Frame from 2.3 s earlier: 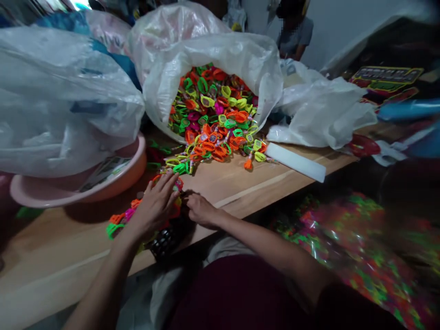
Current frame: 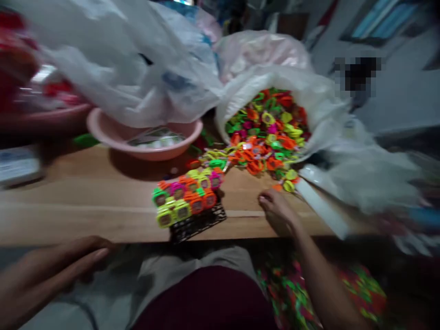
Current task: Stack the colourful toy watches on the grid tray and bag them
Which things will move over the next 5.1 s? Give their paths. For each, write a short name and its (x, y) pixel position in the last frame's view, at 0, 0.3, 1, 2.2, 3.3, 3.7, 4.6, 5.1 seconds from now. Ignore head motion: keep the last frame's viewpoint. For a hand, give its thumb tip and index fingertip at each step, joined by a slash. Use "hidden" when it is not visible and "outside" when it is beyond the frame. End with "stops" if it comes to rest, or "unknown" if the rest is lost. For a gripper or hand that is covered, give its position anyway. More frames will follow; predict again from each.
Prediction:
orange toy watch: (276, 188) (282, 186) (227, 189) hidden hidden hidden hidden hidden
right hand: (262, 199)/(260, 202) (284, 179)/(278, 173) (223, 196)/(221, 188) (260, 180)/(259, 176) (278, 146)/(279, 145) (256, 157)/(260, 148) (230, 182)/(222, 176) (228, 186)/(225, 188)

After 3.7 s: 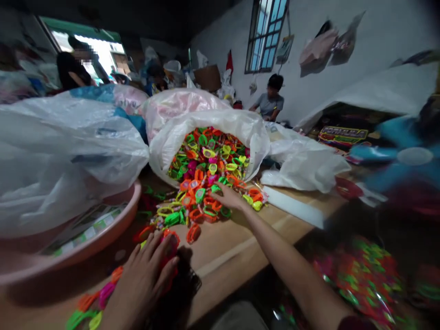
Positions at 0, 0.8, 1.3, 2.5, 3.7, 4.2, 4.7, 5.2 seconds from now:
orange toy watch: (194, 234) (194, 234) (183, 247) (193, 241) (169, 265) (177, 258) (185, 251) (170, 270)
right hand: (211, 195)/(213, 184) (194, 237)/(182, 235) (189, 246)/(187, 250) (182, 261)/(184, 256) (185, 284)/(171, 273) unknown

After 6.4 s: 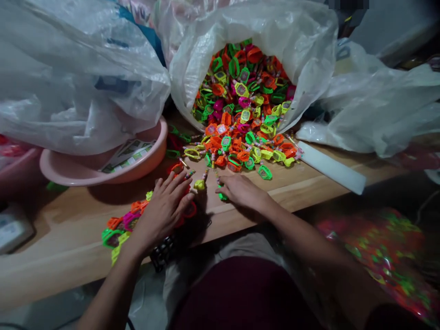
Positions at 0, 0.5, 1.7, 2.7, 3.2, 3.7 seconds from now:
green toy watch: (223, 194) (219, 194) (190, 193) (193, 168) stops
yellow toy watch: (200, 185) (200, 185) (200, 181) (157, 244) (149, 250) (149, 250)
green toy watch: (265, 172) (265, 172) (265, 172) (265, 172) (265, 172) (251, 186)
left hand: (193, 195)/(194, 179) (188, 197)/(192, 176) (197, 200)/(193, 184) (157, 216)/(160, 192) (162, 216)/(160, 190) (169, 207)/(169, 184)
right hand: (218, 188)/(221, 187) (225, 183)/(218, 188) (204, 181)/(195, 183) (182, 245)/(174, 250) (184, 222)/(180, 221) (261, 179)/(250, 175)

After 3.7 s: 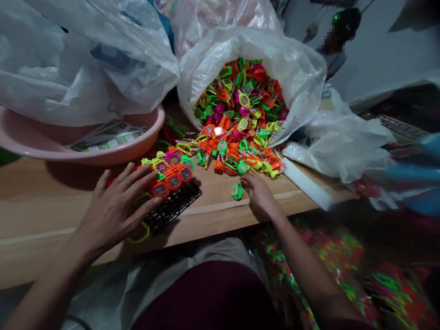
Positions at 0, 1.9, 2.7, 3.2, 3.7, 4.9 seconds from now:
green toy watch: (201, 159) (201, 159) (205, 184) (209, 192) (187, 196) (158, 219)
orange toy watch: hidden hidden (206, 189) (206, 189) hidden (203, 205)
right hand: (248, 186)/(238, 181) (164, 215)/(152, 219) (217, 193)/(199, 174) (214, 183)/(208, 186) (185, 212)/(191, 210) (214, 199)/(212, 201)

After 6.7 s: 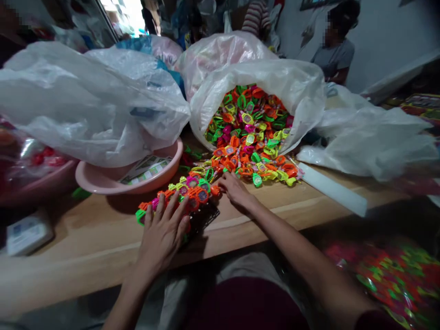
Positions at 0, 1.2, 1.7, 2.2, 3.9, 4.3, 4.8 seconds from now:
left hand: (186, 216)/(186, 197) (194, 215)/(197, 198) (194, 225)/(192, 201) (186, 214)/(184, 194) (202, 230)/(202, 214) (203, 235)/(202, 213) (198, 225)/(198, 203)
right hand: (223, 185)/(219, 188) (222, 191)/(215, 189) (235, 198)/(239, 194) (221, 209)/(225, 201) unknown

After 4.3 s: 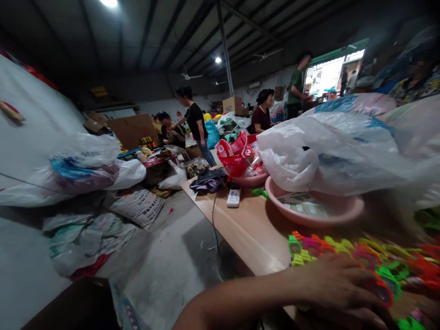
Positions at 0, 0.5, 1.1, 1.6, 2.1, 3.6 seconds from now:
green toy watch: hidden hidden (397, 328) (411, 311) (356, 296) (352, 301)
green toy watch: hidden hidden outside outside outside (357, 294)
left hand: outside/(386, 306) (386, 319)/(386, 288) (371, 291)/(385, 274) (376, 285)/(364, 283) (388, 288)/(368, 283) (401, 308)/(389, 289)

